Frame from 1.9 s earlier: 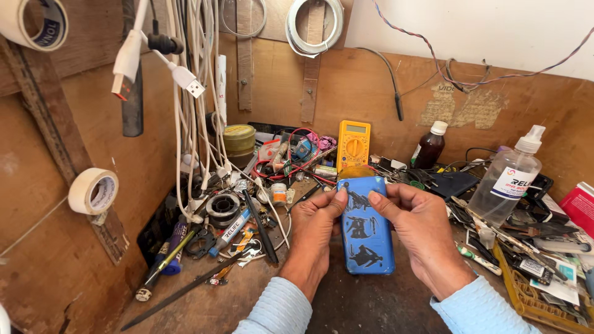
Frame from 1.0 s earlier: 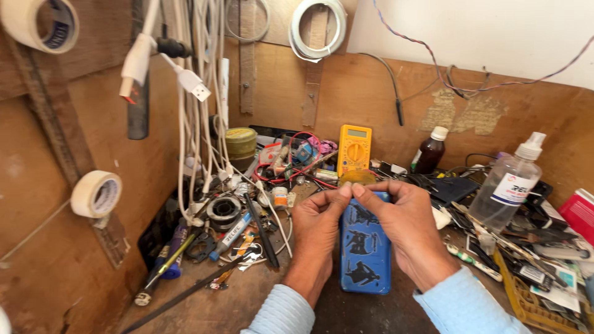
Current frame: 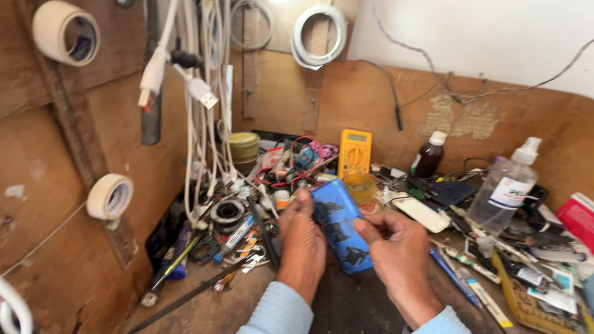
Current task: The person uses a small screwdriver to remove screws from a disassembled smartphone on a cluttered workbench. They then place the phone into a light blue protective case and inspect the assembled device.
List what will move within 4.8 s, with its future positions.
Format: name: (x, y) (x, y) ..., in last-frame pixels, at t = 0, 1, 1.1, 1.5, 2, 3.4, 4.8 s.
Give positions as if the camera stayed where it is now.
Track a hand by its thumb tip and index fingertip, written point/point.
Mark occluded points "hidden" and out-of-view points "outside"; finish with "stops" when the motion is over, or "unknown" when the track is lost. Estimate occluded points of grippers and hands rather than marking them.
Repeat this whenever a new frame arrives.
smartphone with blue back case: (342, 226) (340, 224) (340, 228) (352, 233) (346, 224) (357, 234) (372, 226)
left hand: (302, 192)/(317, 191) (288, 182)/(314, 186) (317, 193)/(320, 184) (341, 200)/(334, 189) (337, 204)/(342, 206) (343, 207)/(335, 194) (366, 218)/(364, 209)
right hand: (355, 222)/(357, 222) (370, 258)/(373, 246) (352, 271)/(360, 255) (362, 230)/(365, 233) (353, 231)/(359, 221) (359, 239)/(368, 247) (385, 237)/(380, 245)

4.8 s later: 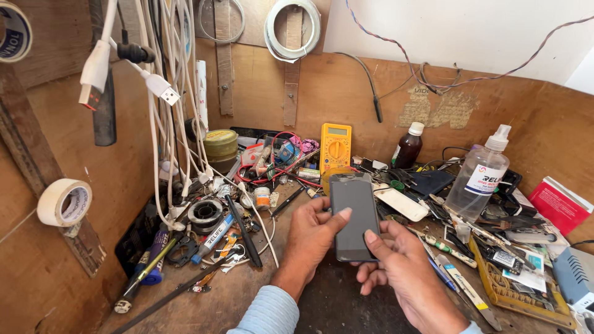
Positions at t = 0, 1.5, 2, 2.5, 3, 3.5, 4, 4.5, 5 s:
smartphone with blue back case: (355, 218) (368, 242) (372, 242) (334, 225) (320, 221) (314, 218) stops
white and green toothbrush: (444, 247) (444, 247) (444, 247) (444, 247) (444, 247) (444, 247) (440, 245) (453, 230) (415, 263)
left hand: (348, 211)/(346, 202) (360, 234)/(363, 223) (360, 234)/(362, 223) (333, 200)/(325, 196) (331, 199)/(311, 186) (324, 196)/(303, 185) (322, 199)/(303, 187) (321, 199)/(303, 190) (323, 199)/(303, 184)
right hand: (367, 229)/(363, 236) (370, 239)/(380, 230) (388, 245)/(395, 242) (352, 240)/(363, 239) (419, 230)/(417, 232) (459, 222)/(458, 223) (441, 249)/(446, 245) (458, 235)/(464, 238) (417, 278)/(428, 258)

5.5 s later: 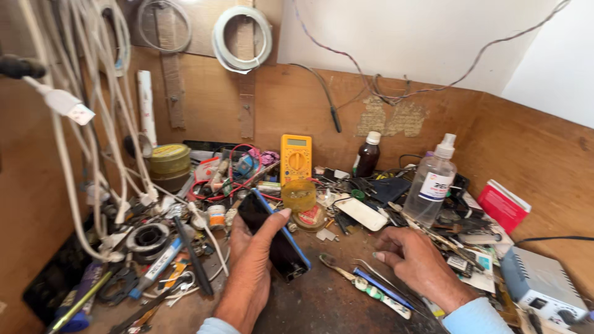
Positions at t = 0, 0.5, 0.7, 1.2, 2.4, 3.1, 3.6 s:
smartphone with blue back case: (274, 236) (276, 230) (276, 229) (279, 228) (272, 228) (366, 216) (368, 208)
left hand: (283, 211)/(266, 197) (286, 209)/(265, 192) (285, 208)/(263, 190) (288, 209)/(266, 189) (278, 206)/(258, 194) (261, 200)/(273, 210) (268, 211)/(274, 215)
right hand: (378, 257)/(381, 248) (354, 240)/(352, 234) (335, 243)/(331, 236) (322, 248)/(320, 237) (303, 268)/(305, 242) (383, 228)/(376, 234) (387, 225)/(395, 219)

